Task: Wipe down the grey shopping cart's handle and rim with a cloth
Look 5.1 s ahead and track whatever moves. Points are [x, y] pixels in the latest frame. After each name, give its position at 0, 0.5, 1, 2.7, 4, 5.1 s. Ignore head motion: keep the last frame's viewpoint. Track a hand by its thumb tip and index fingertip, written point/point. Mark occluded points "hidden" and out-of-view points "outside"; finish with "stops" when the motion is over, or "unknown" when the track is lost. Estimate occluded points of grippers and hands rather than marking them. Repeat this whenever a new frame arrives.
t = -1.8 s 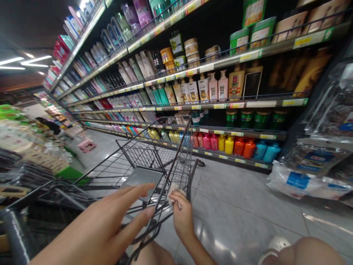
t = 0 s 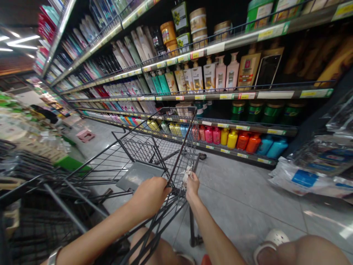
small white cloth: [187, 178] [186, 184] [177, 204] [186, 165] [185, 180] [186, 170]
left hand: [168, 187]/[164, 195] [170, 186]/[164, 192] [169, 185]/[165, 192] [169, 187]/[165, 193] [157, 207]/[156, 215] [175, 220]/[171, 215]
right hand: [188, 174]/[188, 172] [185, 187]/[182, 183] [173, 204]/[169, 200] [184, 166]/[181, 165] [184, 183]/[182, 179] [183, 174]/[183, 170]

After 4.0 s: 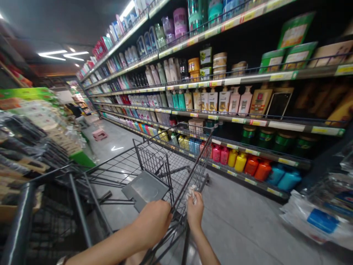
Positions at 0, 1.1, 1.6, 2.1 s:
small white cloth: [192, 194] [196, 184] [192, 202] [202, 175]
left hand: [168, 213]/[166, 222] [183, 231]/[180, 225] [178, 237]/[182, 226] [177, 239]/[183, 227]
right hand: [191, 197]/[190, 193] [193, 186]/[193, 183] [187, 207]/[189, 200] [199, 175]/[200, 171]

